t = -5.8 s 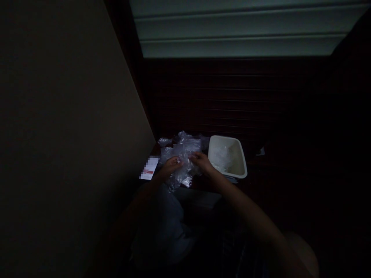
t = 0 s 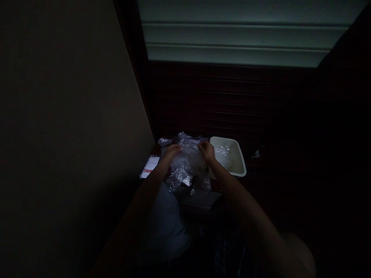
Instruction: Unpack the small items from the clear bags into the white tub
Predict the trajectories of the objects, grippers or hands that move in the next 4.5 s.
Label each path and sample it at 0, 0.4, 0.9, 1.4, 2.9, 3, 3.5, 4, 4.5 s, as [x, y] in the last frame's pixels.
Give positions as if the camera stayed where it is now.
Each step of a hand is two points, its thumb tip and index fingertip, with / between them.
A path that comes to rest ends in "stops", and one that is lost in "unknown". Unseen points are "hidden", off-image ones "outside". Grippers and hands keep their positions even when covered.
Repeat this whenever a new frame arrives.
clear plastic bag: [190, 164] [190, 164] [189, 162] [192, 162] [185, 155] [184, 155] [183, 153] [185, 148] [185, 148]
left hand: [181, 147]/[180, 147] [179, 144]/[178, 148] [175, 144]/[173, 151] [191, 163]/[189, 153] [174, 142]/[176, 143] [174, 141]/[175, 142] [175, 139]/[175, 141] [176, 135]/[174, 140] [176, 134]/[175, 140]
right hand: [200, 145]/[199, 145] [200, 142]/[199, 143] [202, 140]/[201, 144] [201, 141]/[201, 144] [193, 147]/[195, 151] [193, 148]/[195, 153] [191, 146]/[191, 150] [194, 145]/[196, 147] [193, 146]/[193, 146]

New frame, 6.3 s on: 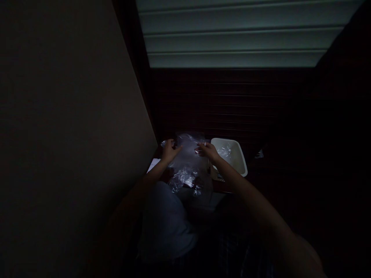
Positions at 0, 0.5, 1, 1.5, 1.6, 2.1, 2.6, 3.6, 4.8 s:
clear plastic bag: [188, 151] [193, 155] [194, 156] [194, 156] [194, 156] [191, 155] [188, 150] [188, 149] [192, 150]
left hand: [181, 146]/[176, 141] [193, 153]/[192, 151] [194, 155]/[193, 152] [193, 156]/[192, 153] [192, 155]/[192, 153] [186, 149]/[186, 151] [180, 144]/[179, 144] [183, 153]/[183, 148] [182, 151]/[182, 150]
right hand: [199, 142]/[198, 146] [197, 144]/[197, 147] [194, 146]/[195, 148] [192, 146]/[195, 148] [192, 146]/[195, 148] [195, 143]/[195, 144] [199, 144]/[194, 154] [196, 154]/[196, 151] [200, 149]/[199, 149]

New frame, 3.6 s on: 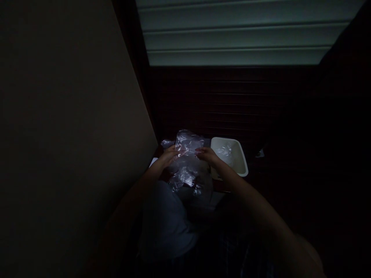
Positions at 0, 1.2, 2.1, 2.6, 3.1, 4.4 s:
right hand: [196, 154]/[196, 151] [200, 148]/[199, 148] [201, 147]/[199, 146] [201, 148]/[198, 149] [203, 151]/[198, 148] [202, 152]/[202, 149]

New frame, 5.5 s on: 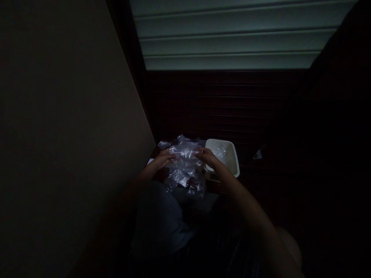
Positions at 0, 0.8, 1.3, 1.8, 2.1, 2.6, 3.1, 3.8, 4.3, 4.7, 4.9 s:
left hand: [176, 155]/[176, 151] [172, 154]/[173, 153] [167, 145]/[174, 152] [175, 159]/[175, 149] [177, 162]/[176, 152] [184, 163]/[184, 157] [182, 160]/[181, 159] [181, 158]/[181, 157] stops
right hand: [195, 155]/[195, 151] [200, 155]/[196, 153] [202, 145]/[198, 154] [197, 154]/[197, 149] [196, 152]/[196, 148] [192, 155]/[190, 150] [192, 152]/[195, 142] [187, 158]/[189, 157] [190, 156]/[189, 155] [193, 157]/[188, 160] [192, 157]/[187, 159]

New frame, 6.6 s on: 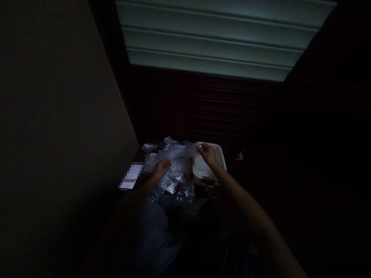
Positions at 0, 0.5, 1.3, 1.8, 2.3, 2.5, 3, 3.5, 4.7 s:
clear plastic bag: [190, 150] [205, 157] stops
clear plastic bag: hidden hidden hidden hidden hidden [178, 178] [178, 178] hidden [170, 163]
left hand: [173, 164]/[172, 163] [172, 164]/[172, 162] [171, 165]/[172, 164] [171, 165]/[171, 164] [170, 165]/[171, 164] [169, 164]/[170, 164] [165, 164]/[165, 163] [164, 163]/[165, 162] [161, 159]/[163, 158]
right hand: [199, 147]/[198, 149] [203, 163]/[200, 161] [202, 165]/[201, 163] [200, 163]/[199, 155] [200, 160]/[200, 155] [198, 152]/[196, 149] [175, 171]/[175, 166] unknown

